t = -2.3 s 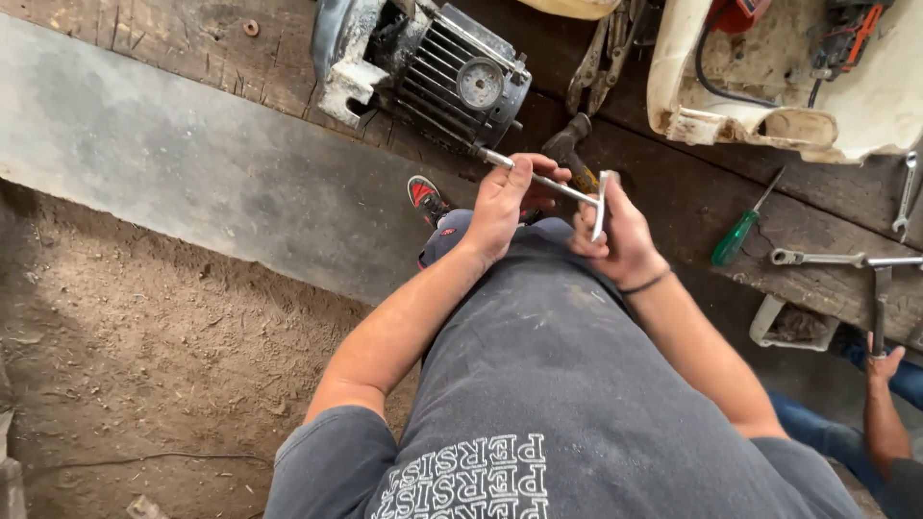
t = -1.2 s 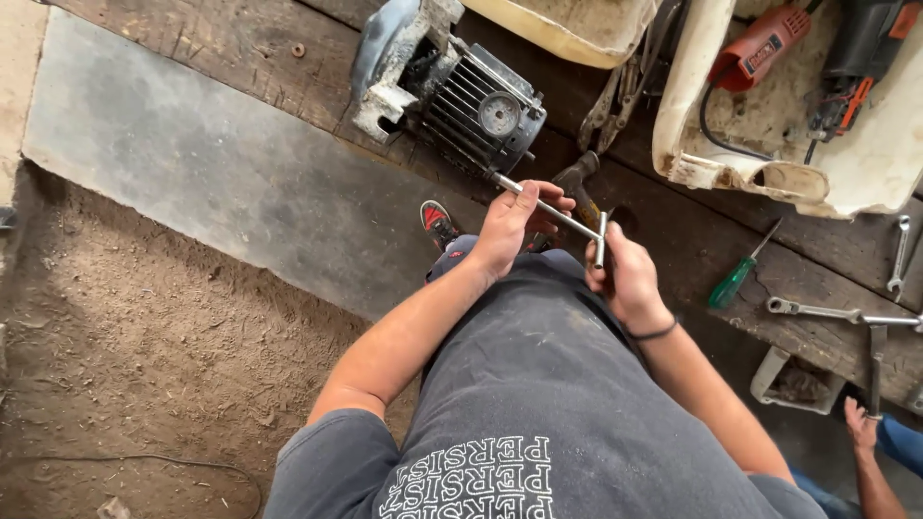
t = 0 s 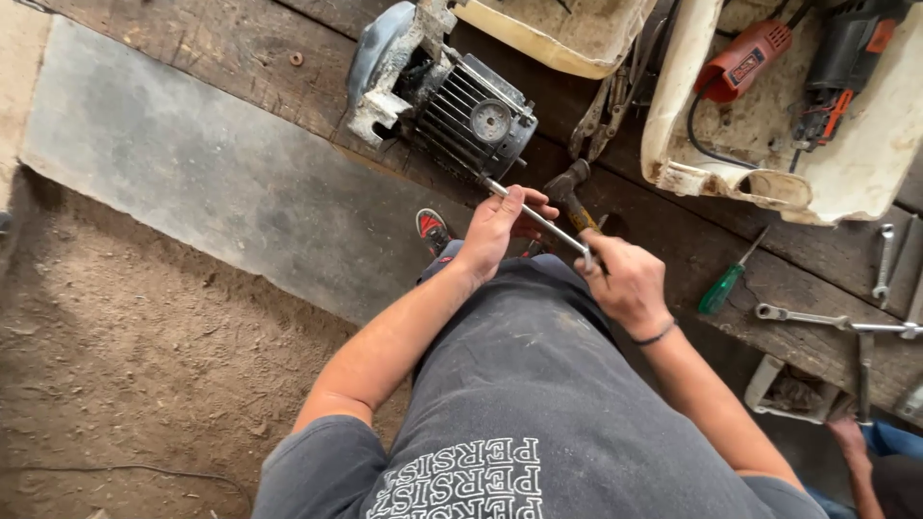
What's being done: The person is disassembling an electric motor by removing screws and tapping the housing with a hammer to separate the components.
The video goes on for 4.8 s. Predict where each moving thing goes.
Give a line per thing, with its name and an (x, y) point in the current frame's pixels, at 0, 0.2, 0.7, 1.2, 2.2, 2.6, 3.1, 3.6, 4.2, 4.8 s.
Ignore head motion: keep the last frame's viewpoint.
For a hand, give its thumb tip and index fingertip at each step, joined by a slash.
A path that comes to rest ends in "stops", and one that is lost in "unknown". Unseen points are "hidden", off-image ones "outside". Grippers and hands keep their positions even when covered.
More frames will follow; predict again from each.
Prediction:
T-handle socket wrench: (548, 225) (540, 225) (542, 219) (579, 201) (585, 173) stops
left hand: (518, 185)/(546, 197) (512, 185)/(540, 197) (513, 186)/(535, 196) (559, 170)/(579, 177) (559, 140)/(568, 147) (560, 145)/(564, 150) (567, 142)/(572, 145) stops
right hand: (584, 253)/(582, 239) (593, 235)/(562, 270) (591, 236)/(557, 267) (607, 232)/(602, 231) (622, 211)/(631, 197) (631, 195)/(600, 219) (642, 186)/(604, 220) (634, 195)/(609, 202) (630, 197)/(621, 231) (630, 203)/(616, 213)

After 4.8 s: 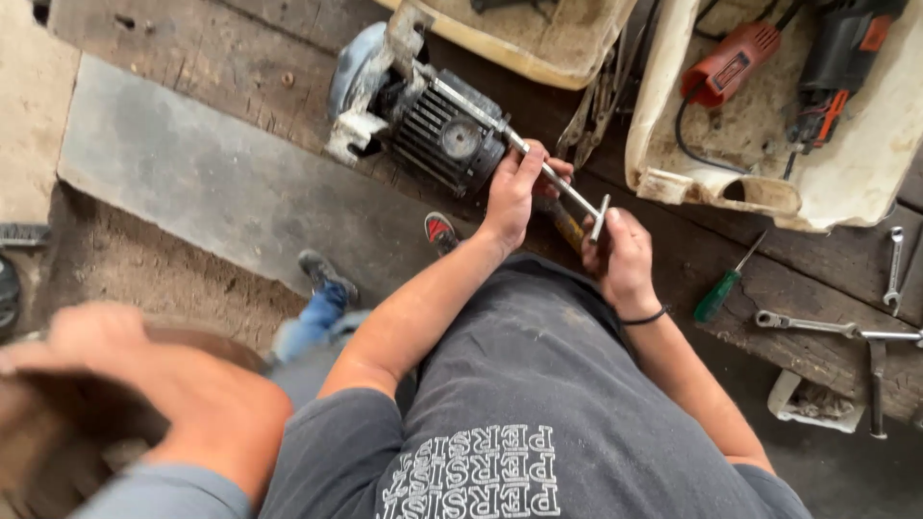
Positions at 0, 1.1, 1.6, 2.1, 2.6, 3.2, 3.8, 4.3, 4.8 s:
right hand: (610, 214)/(596, 224) (613, 206)/(591, 219) (620, 194)/(589, 231) (620, 200)/(587, 238) (633, 199)/(587, 235) (626, 200)/(587, 232) (616, 219)/(615, 214) (625, 213)/(612, 213) (623, 207)/(599, 225)

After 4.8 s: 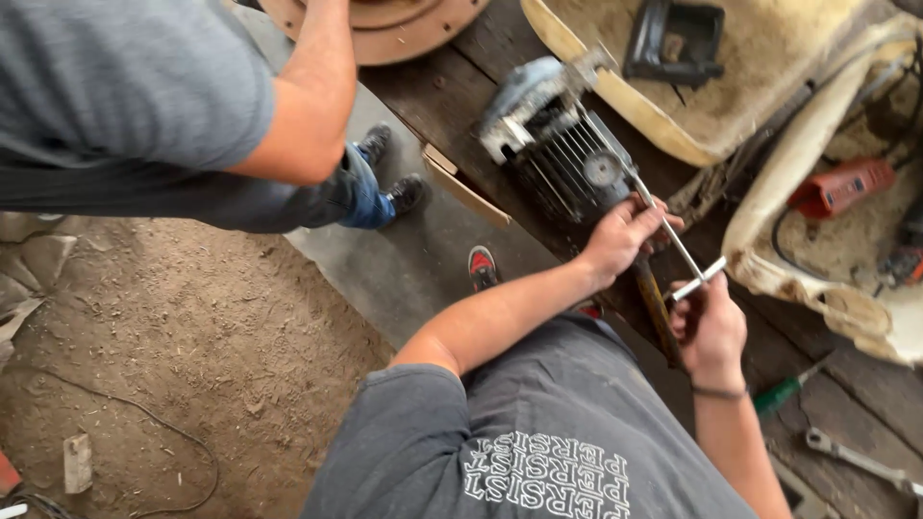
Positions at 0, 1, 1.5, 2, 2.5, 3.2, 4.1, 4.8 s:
T-handle socket wrench: (675, 238) (672, 235) (677, 239) (674, 238) (678, 238) (564, 291) (611, 270) (606, 270)
yellow-handled hammer: (653, 303) (653, 303) (653, 303) (653, 303) (653, 303) (656, 290) (709, 320) (709, 320)
left hand: (662, 211)/(663, 212) (660, 210)/(664, 211) (665, 211)/(664, 213) (662, 211)/(661, 215) (659, 212)/(664, 209) (575, 281)/(582, 282) (578, 241)/(579, 233) (572, 237)/(576, 231)
right hand: (716, 277)/(685, 287) (732, 263)/(679, 281) (724, 268)/(693, 286) (682, 273)/(718, 261) (697, 268)/(704, 259) (653, 311)/(674, 285) (635, 295)/(636, 289) (635, 292)/(636, 290)

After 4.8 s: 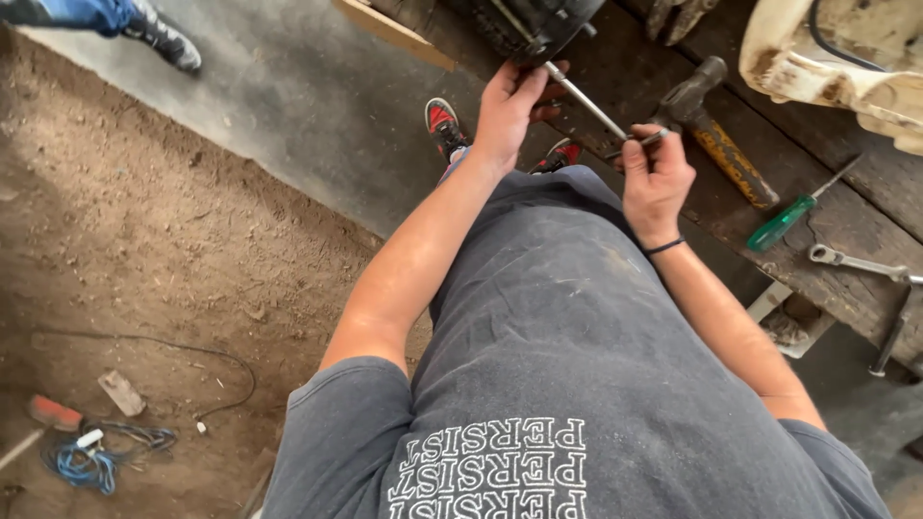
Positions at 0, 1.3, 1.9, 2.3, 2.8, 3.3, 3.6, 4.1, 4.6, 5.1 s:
T-handle socket wrench: (594, 110) (363, 63) outside outside outside (315, 69) (364, 109) (364, 79) (356, 82) (361, 89)
finned electric motor with gauge: (531, 22) outside outside outside outside outside stops
left hand: (544, 70)/(548, 58) outside outside outside outside outside/(357, 34) (387, 30)/(406, 53) (377, 37)/(398, 35) (390, 27)/(387, 31) (394, 36)/(390, 28)
right hand: (635, 135)/(636, 130) (578, 66)/(591, 72) (586, 29)/(574, 51) (469, 105)/(450, 119) (427, 76)/(397, 92) (356, 119)/(361, 91) (344, 141)/(371, 126) (335, 112)/(353, 112) (328, 100)/(353, 103) (335, 104)/(355, 109)

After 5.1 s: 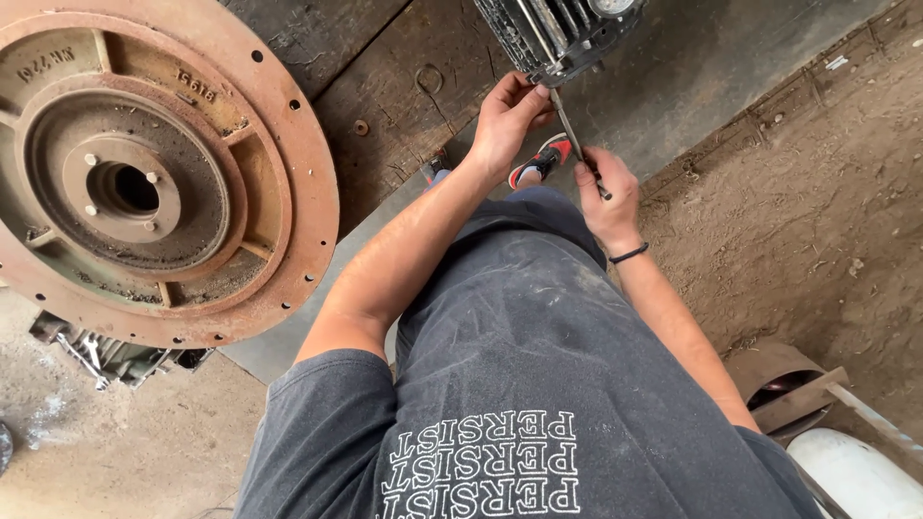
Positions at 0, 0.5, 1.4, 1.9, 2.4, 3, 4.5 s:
left hand: (543, 89)/(533, 92) (545, 93)/(537, 91) (565, 105)/(565, 102) (571, 111)/(583, 110) (576, 109)/(586, 109) (572, 104)/(579, 109) (568, 93)/(572, 95)
right hand: (580, 165)/(581, 152) (584, 165)/(589, 151) (625, 127)/(589, 154) (604, 174)/(596, 179) (613, 167)/(584, 193) (613, 175)/(596, 186) (603, 184)/(611, 169)

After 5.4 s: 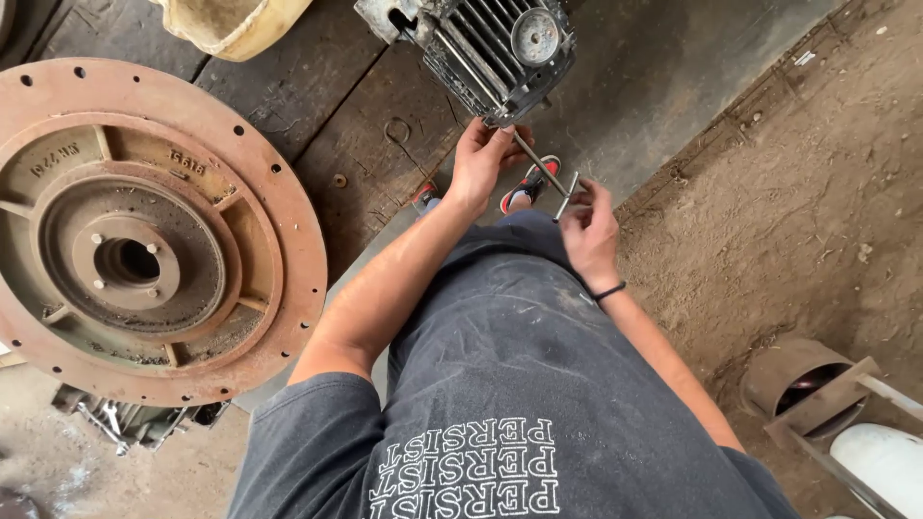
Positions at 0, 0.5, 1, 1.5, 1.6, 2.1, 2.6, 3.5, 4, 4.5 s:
T-handle socket wrench: (542, 169) (549, 179) (548, 202) (552, 191) (544, 175) (532, 165) (544, 167) (549, 164) (540, 165) (534, 168)
left hand: (509, 124)/(510, 123) (526, 141)/(523, 132) (494, 124)/(494, 130) (499, 125)/(493, 130) (502, 132)/(499, 115) (499, 130)/(503, 128) (533, 152)/(546, 136) (529, 136)/(541, 136) (505, 133)/(514, 137) (497, 129)/(508, 133)
right hand: (565, 202)/(577, 185) (580, 193)/(565, 217) (579, 213)/(571, 233) (572, 219)/(583, 240) (569, 206)/(570, 213) (548, 194)/(553, 189) (561, 181)/(541, 182) (563, 194)/(573, 184) (564, 207)/(587, 181) (567, 200)/(585, 177)

